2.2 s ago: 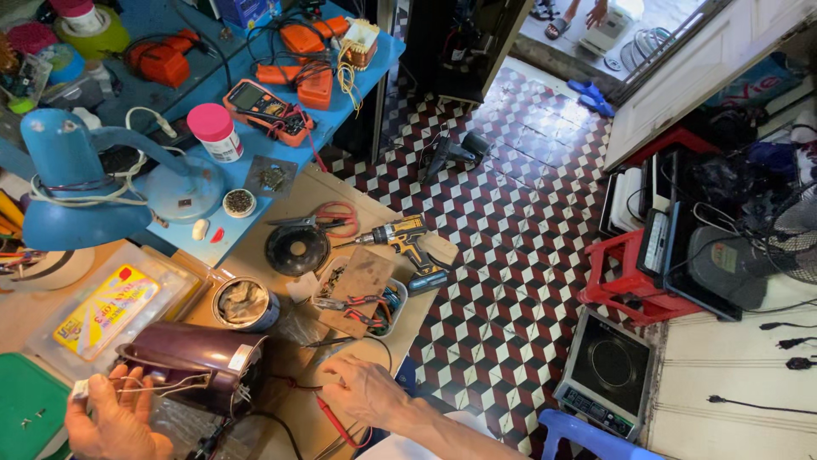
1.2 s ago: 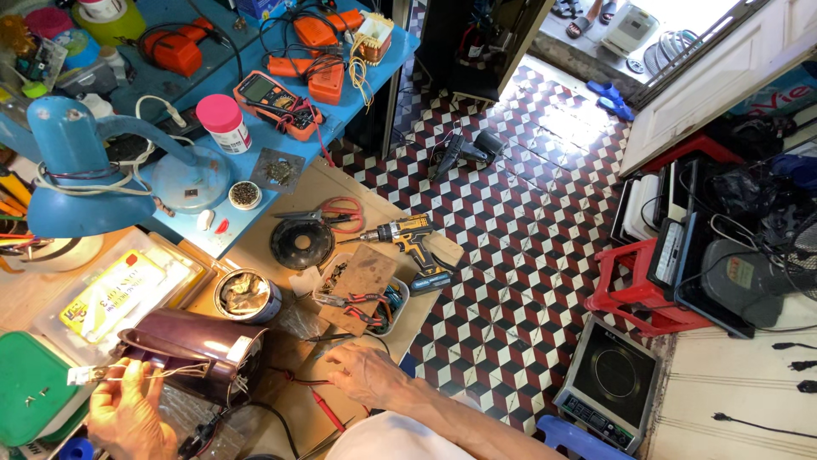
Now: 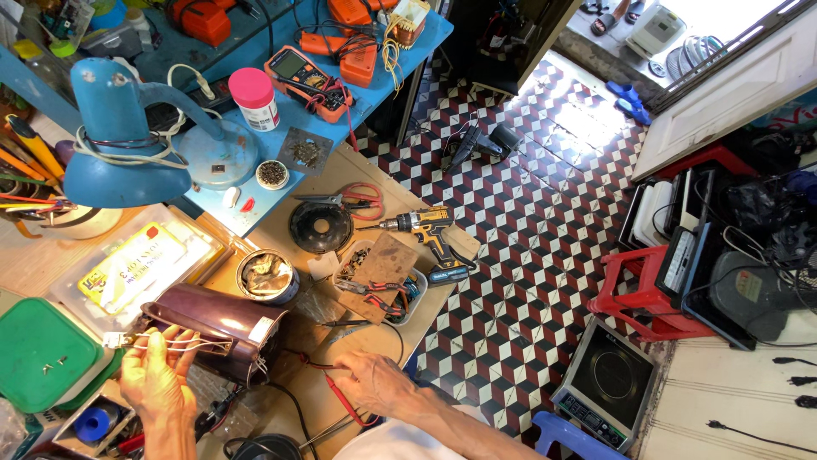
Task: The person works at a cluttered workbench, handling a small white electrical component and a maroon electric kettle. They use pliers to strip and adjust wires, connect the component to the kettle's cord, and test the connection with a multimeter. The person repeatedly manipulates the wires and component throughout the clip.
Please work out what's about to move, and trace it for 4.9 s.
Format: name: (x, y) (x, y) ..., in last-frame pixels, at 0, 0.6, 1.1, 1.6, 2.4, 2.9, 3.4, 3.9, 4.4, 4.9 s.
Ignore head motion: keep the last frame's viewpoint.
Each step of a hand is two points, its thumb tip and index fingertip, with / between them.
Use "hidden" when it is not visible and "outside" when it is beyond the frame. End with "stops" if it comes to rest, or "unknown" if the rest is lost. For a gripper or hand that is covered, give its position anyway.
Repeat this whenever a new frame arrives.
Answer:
maroon electric kettle: (217, 332) (217, 332) (217, 332) (190, 333) (83, 364) stops
small white wired switch component: (115, 340) (122, 320) (143, 312) (163, 302) (198, 269) (238, 252) (254, 254) (263, 256) (260, 261) (254, 261)
left hand: (153, 336)/(153, 334) (168, 325)/(160, 325) (162, 317)/(183, 303) (188, 307)/(200, 296) (209, 300)/(222, 293) (236, 280)/(237, 273) (248, 279)/(249, 274) (254, 282)/(258, 276) (256, 284)/(255, 275) (261, 278)/(253, 271)
right hand: (340, 383)/(339, 365) (335, 402)/(336, 385) (309, 348)/(309, 328) (266, 335)/(263, 315) (198, 266)/(200, 270) (244, 248)/(236, 251) (263, 250)/(253, 253) (272, 239)/(261, 252) (268, 241)/(260, 255) (262, 241)/(252, 253)

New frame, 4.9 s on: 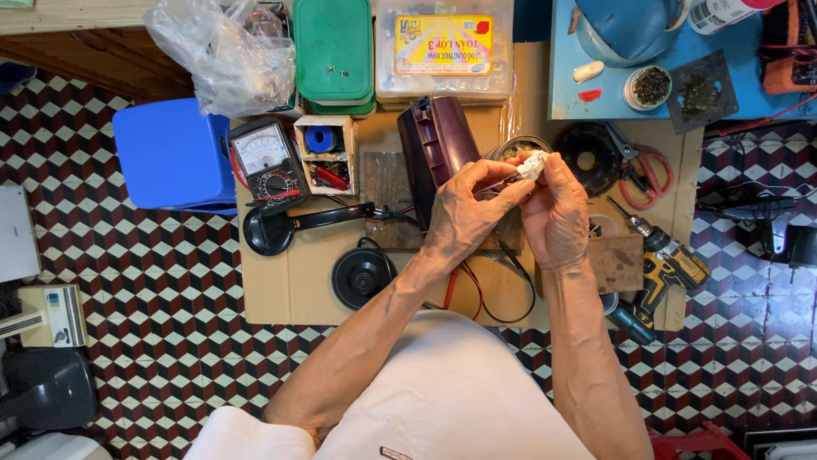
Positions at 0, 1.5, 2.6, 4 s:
maroon electric kettle: (439, 148) (439, 148) (439, 148) (413, 170)
small white wired switch component: (531, 166) (529, 170) (520, 183) (405, 104)
left hand: (528, 189)/(517, 170) (502, 182)/(495, 177) (498, 191)/(495, 183) (402, 130)/(395, 110)
right hand: (559, 158)/(531, 156) (548, 162)/(533, 160) (527, 179)/(517, 175) (431, 203)/(444, 171)

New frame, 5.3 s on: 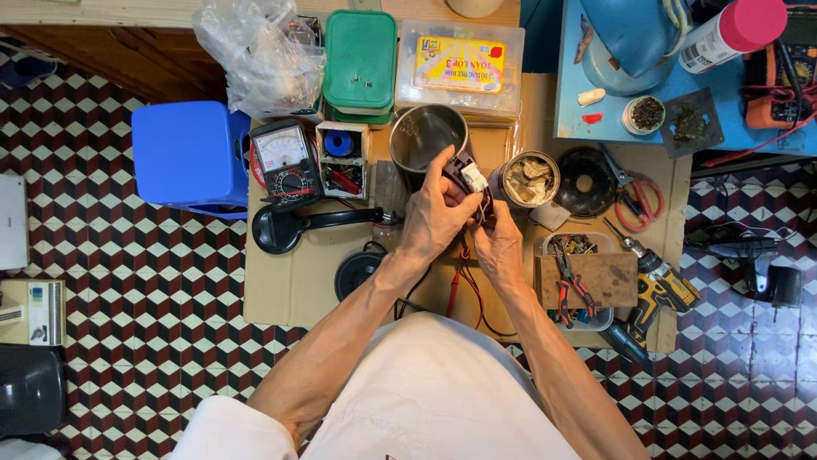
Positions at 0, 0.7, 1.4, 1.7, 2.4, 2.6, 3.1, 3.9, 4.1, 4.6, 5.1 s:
maroon electric kettle: (431, 151) (465, 180) (477, 196) (474, 196) (469, 196) (471, 194) (473, 192) (481, 195) stops
small white wired switch component: (474, 178) (503, 219) (511, 231) (508, 232) (508, 235) (509, 234) (509, 232) stops
left hand: (478, 196)/(450, 146) (500, 237)/(487, 195) (478, 229)/(484, 207) (495, 228)/(498, 207) (496, 232)/(496, 212) (499, 230)/(497, 209) (499, 228)/(495, 216) (498, 232)/(501, 205) stops
right hand: (472, 218)/(480, 208) (510, 231)/(520, 216) (512, 246)/(522, 233) (511, 242)/(518, 230) (509, 245)/(515, 239) (509, 245)/(516, 238) (509, 241)/(519, 234) (514, 236)/(523, 232) stops

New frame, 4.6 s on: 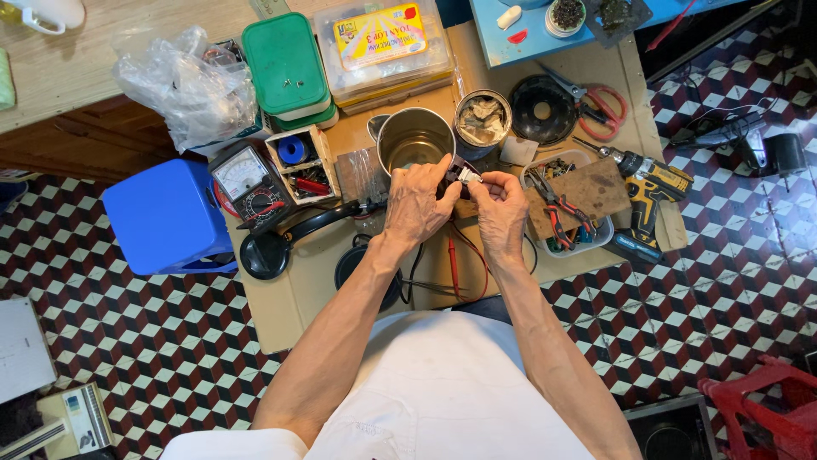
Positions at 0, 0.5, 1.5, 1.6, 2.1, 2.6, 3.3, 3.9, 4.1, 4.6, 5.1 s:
maroon electric kettle: (417, 146) (418, 145) (390, 168) (383, 170) (363, 173) (360, 175) (370, 168) (383, 166) (389, 166) (390, 167) (422, 162)
small white wired switch component: (468, 176) (469, 175) (442, 194) (439, 194) (432, 197) (427, 199) (430, 193) (437, 191) (436, 193) (435, 193) (460, 191)
left hand: (457, 188)/(447, 157) (454, 182)/(449, 156) (430, 193)/(421, 179) (421, 193)/(411, 177) (398, 194)/(390, 181) (395, 196)/(390, 178) (403, 191)/(396, 179) (418, 190)/(410, 176) (426, 190)/(417, 173) (428, 192)/(419, 175) (461, 193)/(453, 174)
right hand: (473, 184)/(482, 176) (474, 183)/(484, 177) (441, 214)/(447, 195) (439, 216)/(442, 196) (435, 217)/(437, 194) (433, 216)/(435, 196) (431, 219)/(433, 198) (437, 209)/(442, 192) (437, 206)/(444, 192) (441, 200)/(445, 193) (465, 191)/(471, 199)

